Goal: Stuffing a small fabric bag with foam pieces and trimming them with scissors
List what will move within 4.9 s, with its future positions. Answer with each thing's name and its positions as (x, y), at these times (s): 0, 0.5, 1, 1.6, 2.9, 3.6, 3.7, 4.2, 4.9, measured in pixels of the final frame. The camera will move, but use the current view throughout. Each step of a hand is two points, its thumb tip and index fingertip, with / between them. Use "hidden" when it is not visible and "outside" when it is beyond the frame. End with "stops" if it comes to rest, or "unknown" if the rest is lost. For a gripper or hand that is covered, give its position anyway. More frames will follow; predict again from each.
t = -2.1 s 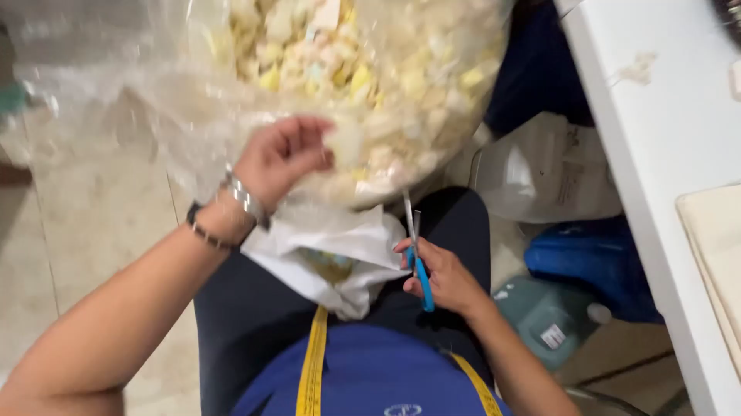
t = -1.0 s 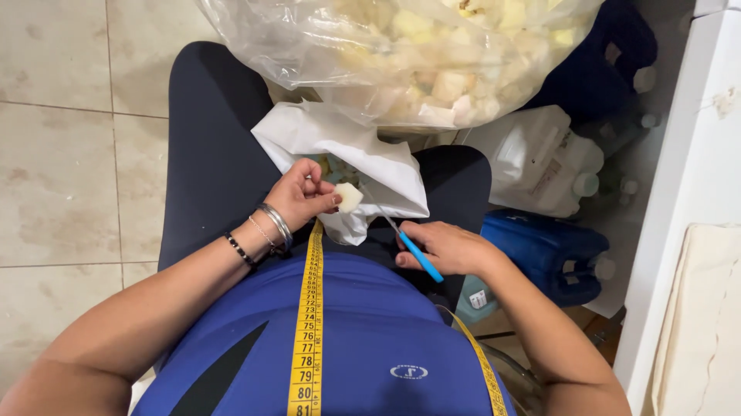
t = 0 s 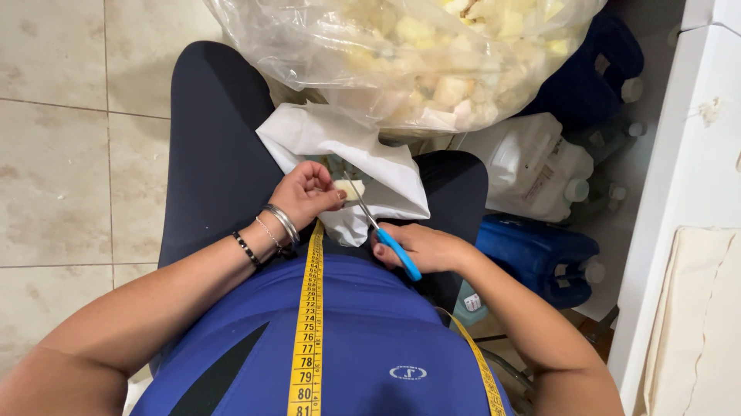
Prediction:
blue-handled scissors: (380, 231) (382, 231) (379, 234) (411, 229) (458, 201) (386, 240) (377, 236) (378, 229) (388, 236)
ragged white foam chunk: hidden hidden hidden hidden outside (336, 184) (339, 190) (342, 191) (326, 190)
left hand: (343, 195)/(330, 180) (342, 194)/(324, 182) (342, 200)/(318, 176) (343, 195)/(325, 174) outside (336, 198)/(322, 173) (342, 203)/(331, 180) (341, 199)/(336, 189) (321, 194)/(318, 182)
right hand: (369, 249)/(381, 251) (373, 254)/(383, 256) (370, 257)/(386, 252) (399, 254)/(406, 242) (449, 218)/(432, 198) (373, 268)/(386, 245) (365, 264)/(377, 240) (364, 251)/(379, 244) (379, 261)/(392, 257)

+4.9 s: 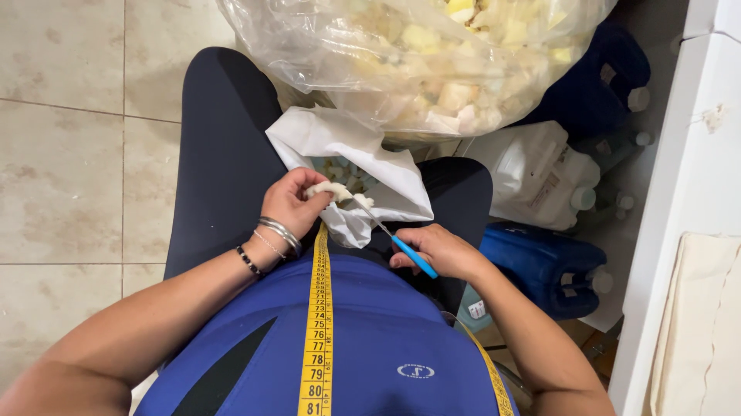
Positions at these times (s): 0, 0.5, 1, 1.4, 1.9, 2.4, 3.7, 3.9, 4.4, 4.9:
ragged white foam chunk: (335, 192) (339, 189) (350, 202) (342, 198) (345, 199) (345, 197) (347, 193) (346, 194) (342, 197) (332, 182)
left hand: (330, 196)/(326, 184) (336, 200)/(326, 178) (349, 216)/(345, 201) (344, 208)/(337, 192) (344, 208)/(337, 190) (345, 204)/(334, 189) (342, 205)/(324, 181) (342, 204)/(325, 180) (327, 194)/(316, 178) (327, 186)/(313, 167)
right hand: (386, 262)/(399, 259) (384, 256)/(398, 255) (373, 261)/(387, 248) (377, 253)/(392, 251) (375, 266)/(387, 252) (379, 255)/(392, 251) (370, 255)/(389, 243) (372, 252)/(391, 248) (389, 264)/(402, 261) (386, 248)/(401, 251)

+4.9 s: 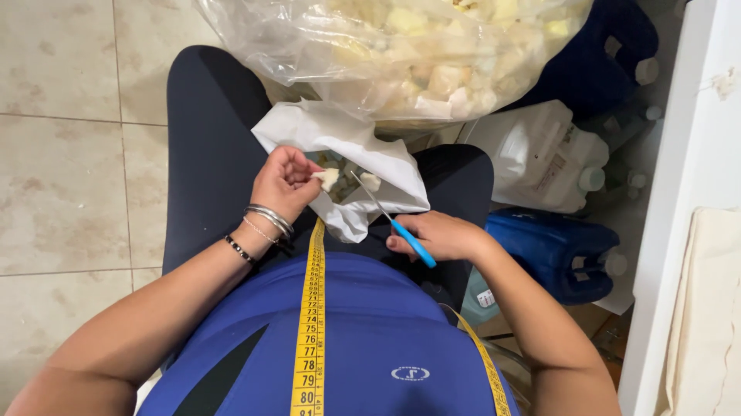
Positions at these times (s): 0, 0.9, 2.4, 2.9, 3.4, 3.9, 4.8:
blue-handled scissors: (394, 223) (380, 230) (466, 193) (458, 191) (406, 235) (377, 235) (383, 224)
ragged white foam chunk: (326, 178) (348, 194) hidden hidden hidden hidden hidden
yellow foam piece: hidden hidden hidden outside (331, 172) (340, 194) (340, 200)
small white foam piece: hidden hidden hidden outside (304, 175) (313, 195) (316, 197)
left hand: (322, 183)/(306, 164) (338, 199)/(312, 168) (437, 26)/outside outside (330, 180)/(327, 159) (339, 206)/(320, 182) (338, 209)/(324, 190)
right hand: (384, 243)/(400, 245) (371, 252)/(386, 248) (459, 211)/(434, 193) (448, 207)/(426, 192) (402, 264)/(403, 249) (369, 261)/(384, 248) (374, 245)/(389, 248)

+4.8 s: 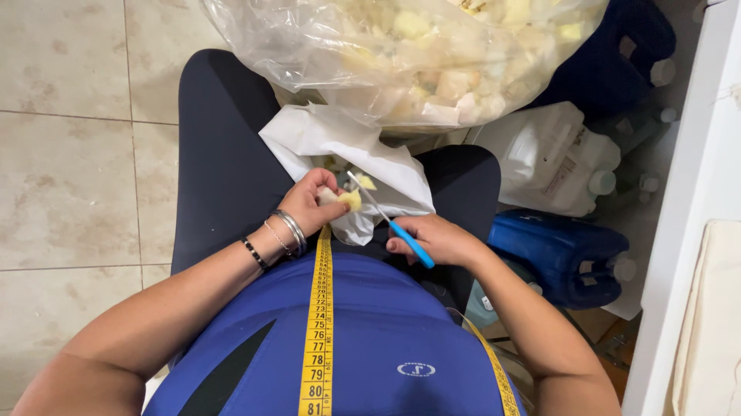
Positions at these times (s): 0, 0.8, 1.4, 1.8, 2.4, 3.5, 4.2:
blue-handled scissors: (393, 224) (382, 228) (391, 235) (385, 230) (406, 225) (387, 235) (443, 205)
small white foam piece: (326, 196) (320, 185) (317, 184) (318, 187) (331, 184) (354, 193) hidden
left hand: (348, 209)/(334, 190) (347, 200)/(330, 181) (345, 194)/(335, 187) (348, 197)/(336, 192) (342, 188)/(344, 166) (357, 203)/(336, 180) (357, 201)/(350, 180)
right hand: (383, 245)/(398, 248) (369, 251)/(388, 244) (383, 260)/(398, 254) (376, 252)/(394, 248) (395, 246)/(406, 244) (378, 259)/(391, 252) (424, 240)/(419, 209)

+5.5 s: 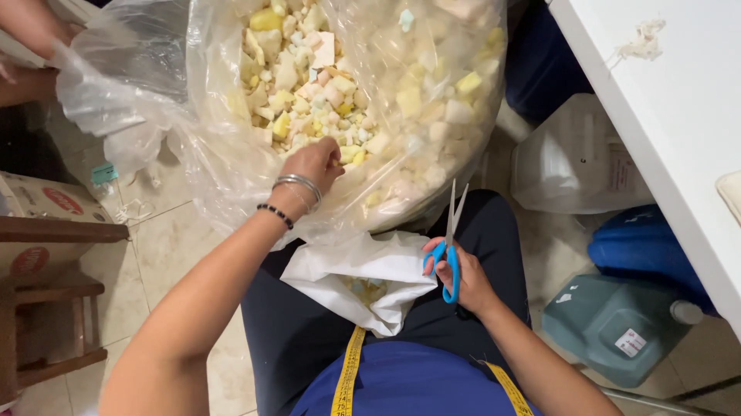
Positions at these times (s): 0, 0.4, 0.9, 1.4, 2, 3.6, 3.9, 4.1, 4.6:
blue-handled scissors: (448, 247) (449, 247) (442, 249) (405, 313) (384, 328) hidden (387, 317) (381, 326) (393, 324)
pale yellow foam piece: hidden hidden (331, 122) (342, 291) (370, 305) (369, 284) (373, 288) (362, 289) (367, 298)
left hand: (340, 172)/(335, 159) (350, 166)/(347, 145) (327, 134)/(322, 109) (338, 302)/(336, 279) (368, 313)/(368, 300) (371, 290)/(365, 284) (372, 296)/(366, 296) (364, 301)/(361, 305) (367, 302)/(367, 296)
right hand: (436, 264)/(426, 248) (437, 263)/(427, 247) (429, 266)/(423, 251) (391, 348)/(407, 323) (378, 358)/(396, 335) unknown

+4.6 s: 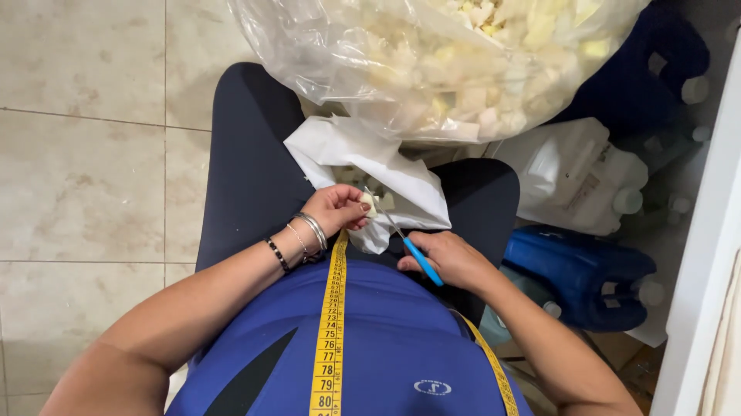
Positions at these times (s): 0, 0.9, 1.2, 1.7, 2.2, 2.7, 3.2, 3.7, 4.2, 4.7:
blue-handled scissors: (408, 242) (412, 247) (408, 243) (401, 239) (439, 230) (492, 204) (497, 204) (487, 196) (419, 253) (395, 244)
long cream foam chunk: hidden hidden hidden hidden hidden hidden hidden outside (354, 205) (353, 213)
left hand: (369, 208)/(367, 202) (371, 217)/(356, 184) (371, 207)/(350, 180) (370, 214)/(347, 185) (365, 205)/(364, 185) outside outside outside (352, 223)/(349, 193) (350, 227)/(350, 199)
right hand: (396, 263)/(410, 257) (402, 271)/(423, 263) (399, 266)/(412, 260) (391, 262)/(408, 255) (420, 260)/(425, 229) (465, 218)/(467, 195) (493, 226)/(469, 193) (474, 216)/(461, 186) (407, 283)/(415, 260) (383, 265)/(395, 259)

